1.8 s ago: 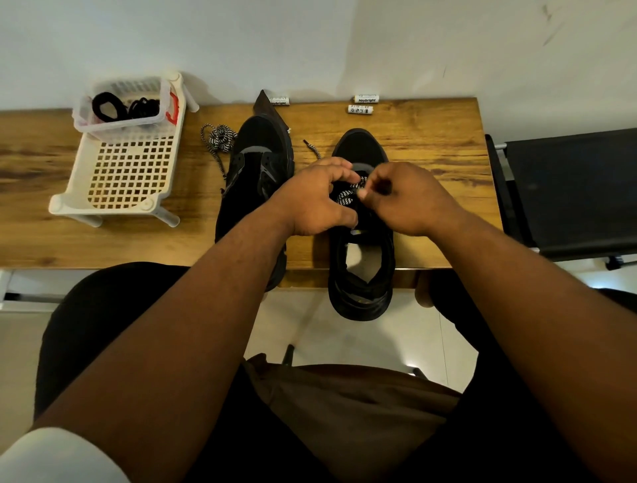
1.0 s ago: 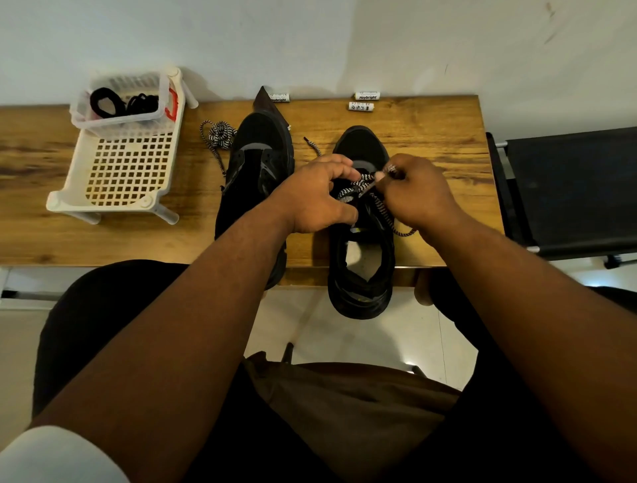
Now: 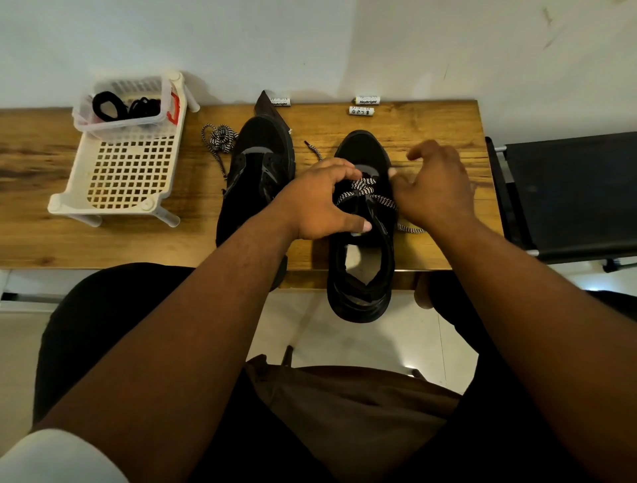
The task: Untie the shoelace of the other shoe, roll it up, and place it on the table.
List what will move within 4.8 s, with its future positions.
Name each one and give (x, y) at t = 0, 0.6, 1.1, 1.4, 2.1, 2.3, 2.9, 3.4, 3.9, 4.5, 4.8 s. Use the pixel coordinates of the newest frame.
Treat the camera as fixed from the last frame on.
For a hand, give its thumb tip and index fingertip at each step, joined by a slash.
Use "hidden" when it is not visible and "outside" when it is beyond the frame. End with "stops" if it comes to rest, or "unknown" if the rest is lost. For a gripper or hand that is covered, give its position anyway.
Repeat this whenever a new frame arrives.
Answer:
left hand: (366, 227)/(357, 176) (345, 217)/(355, 173) (356, 216)/(355, 176) (357, 217)/(356, 176) (357, 215)/(357, 174) (356, 216)/(356, 174) (356, 216)/(355, 172) (356, 216)/(356, 173) (357, 216)/(358, 174) (361, 213)/(358, 174) (370, 203)/(370, 177)
right hand: (396, 172)/(408, 161) (364, 201)/(358, 189) (369, 181)/(370, 177) (379, 168)/(377, 174) (375, 170)/(380, 166) (369, 175)/(377, 182) (370, 186)/(372, 187) (361, 197)/(364, 187) (402, 172)/(406, 159) (406, 164)/(409, 163) (374, 215)/(374, 201)

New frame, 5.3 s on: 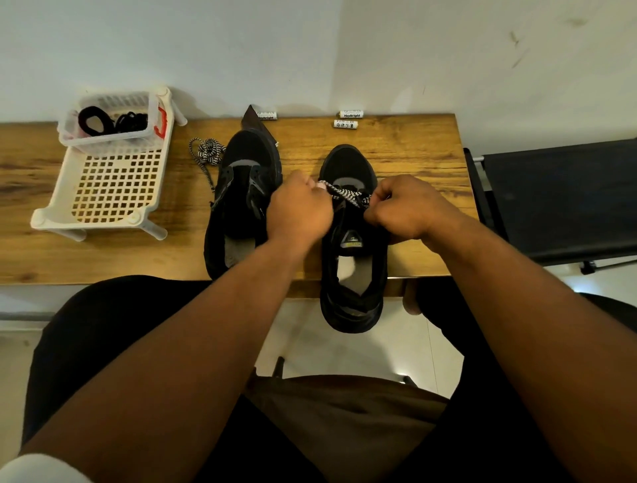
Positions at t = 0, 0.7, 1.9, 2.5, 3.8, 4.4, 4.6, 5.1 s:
black-and-white striped shoelace: (344, 195) (359, 197) (358, 200) (332, 194) (348, 197) (342, 195) (354, 200) (329, 196)
left hand: (316, 189)/(320, 187) (344, 196)/(346, 195) (355, 218)/(362, 193) (293, 158)/(253, 135) (329, 188)/(329, 185) (321, 179)/(324, 182) (342, 187)/(337, 172) (302, 171)/(303, 172)
right hand: (366, 215)/(367, 212) (371, 211)/(377, 220) (363, 215)/(375, 224) (364, 209)/(378, 218) (368, 214)/(368, 215) (367, 213)/(369, 214) (367, 213)/(368, 214) (364, 213)/(364, 213)

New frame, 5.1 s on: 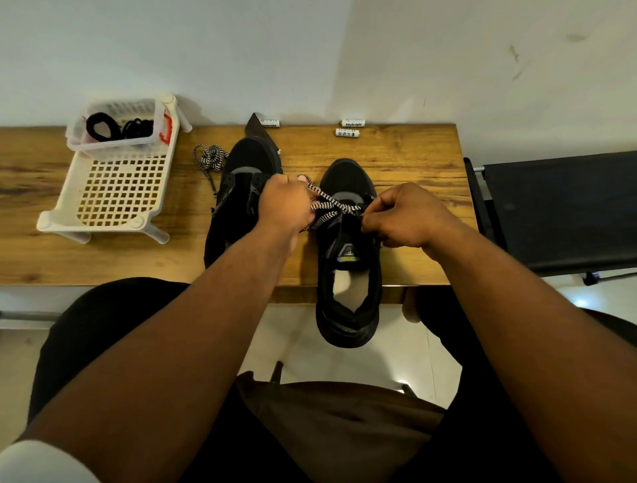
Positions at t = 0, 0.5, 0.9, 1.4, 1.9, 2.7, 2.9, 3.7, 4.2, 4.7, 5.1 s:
black-and-white striped shoelace: (328, 204) (352, 209) (340, 202) (327, 203) (350, 204) (331, 198) (334, 204) (344, 201) (339, 201) (331, 198) (325, 208)
black sneaker: (348, 254) (350, 254) (350, 253) (345, 250) (348, 252) (344, 251) (347, 251) (343, 248) (351, 249) (332, 248) (342, 255)
left hand: (302, 179)/(304, 180) (337, 194)/(340, 197) (342, 200)/(340, 181) (290, 179)/(293, 171) (344, 206)/(341, 203) (334, 216)/(344, 182) (344, 226)/(352, 191) (351, 232)/(335, 164) (353, 227)/(319, 192) (316, 228)/(289, 182) (333, 242)/(307, 204)
right hand: (363, 222)/(363, 221) (359, 220)/(363, 217) (359, 222)/(362, 219) (356, 219)/(361, 220) (354, 219)/(361, 218) (349, 223)/(341, 193) (349, 224)/(350, 204) (369, 192)/(370, 199) (360, 191)/(363, 198) (368, 195)/(364, 189) (356, 218)/(356, 215)

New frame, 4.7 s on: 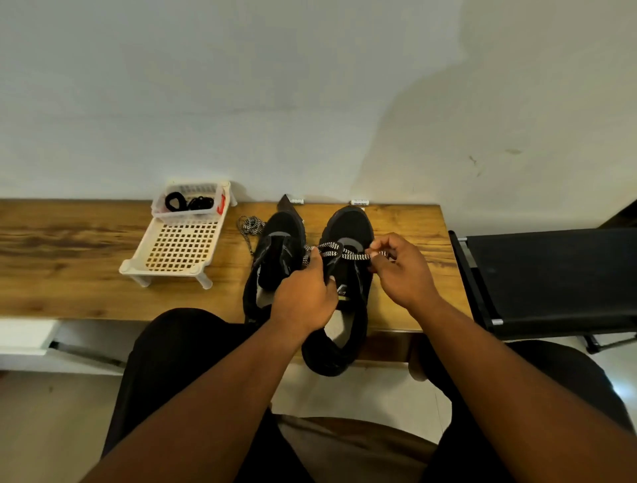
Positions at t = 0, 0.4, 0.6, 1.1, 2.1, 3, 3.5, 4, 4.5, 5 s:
black-and-white striped shoelace: (343, 253) (339, 258) (337, 258) (329, 258) (335, 259) (342, 261) (345, 260) (344, 258) (339, 253) (353, 261)
black sneaker: (343, 290) (352, 294) (351, 294) (350, 294) (351, 296) (348, 299) (348, 299) (349, 297) stops
left hand: (332, 274)/(314, 241) (345, 282)/(327, 257) (342, 280)/(329, 262) (338, 277)/(327, 258) (338, 278)/(328, 258) (336, 271)/(328, 262) (326, 260)/(328, 264) (339, 258)/(335, 250) (318, 247)/(324, 247) (338, 257)/(338, 261)
right hand: (370, 252)/(367, 247) (361, 266)/(361, 264) (373, 256)/(373, 263) (349, 265)/(350, 262) (369, 252)/(376, 243) (368, 256)/(390, 240) (356, 276)/(359, 274) (365, 272)/(364, 273) (374, 271)/(369, 273) (371, 274)/(368, 276)

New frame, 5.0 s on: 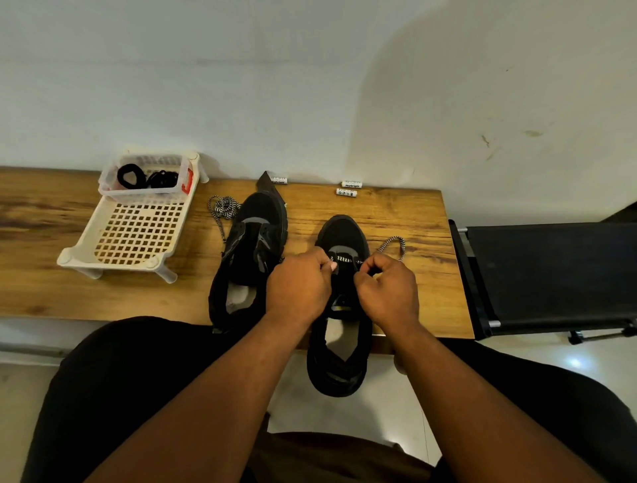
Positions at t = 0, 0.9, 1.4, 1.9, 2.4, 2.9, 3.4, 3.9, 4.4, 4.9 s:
black-and-white striped shoelace: (342, 259) (335, 260) (328, 254) (312, 257) (336, 256) (325, 252) (343, 258) (324, 258) (318, 252) (323, 256)
left hand: (326, 254)/(325, 258) (330, 257)/(324, 241) (319, 247)/(313, 234) (296, 235)/(301, 239) (315, 244)/(320, 249) (321, 251)/(323, 251) (331, 252)/(330, 252) (324, 243)/(313, 232) (324, 251)/(318, 246) (320, 251)/(324, 247)

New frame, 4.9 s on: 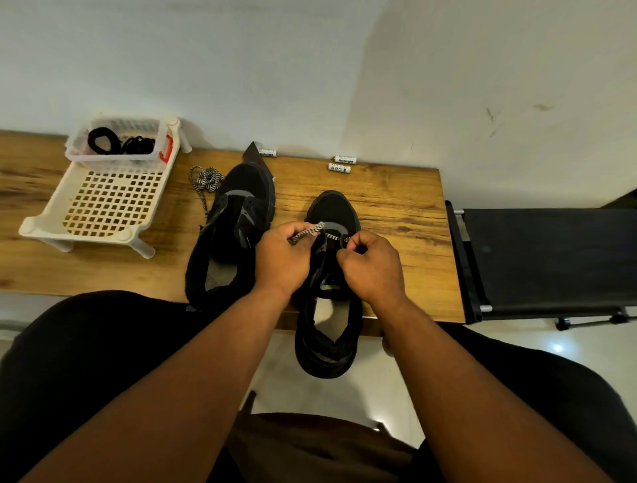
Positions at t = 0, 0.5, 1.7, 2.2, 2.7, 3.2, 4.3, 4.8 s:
black-and-white striped shoelace: (311, 232) (313, 236) (271, 141) hidden hidden hidden hidden hidden
black sneaker: (329, 285) (330, 284) (315, 414) stops
left hand: (308, 227)/(312, 222) (324, 231)/(314, 217) outside unknown
right hand: (343, 255)/(345, 257) (343, 255)/(347, 256) (374, 13)/(339, 58) unknown

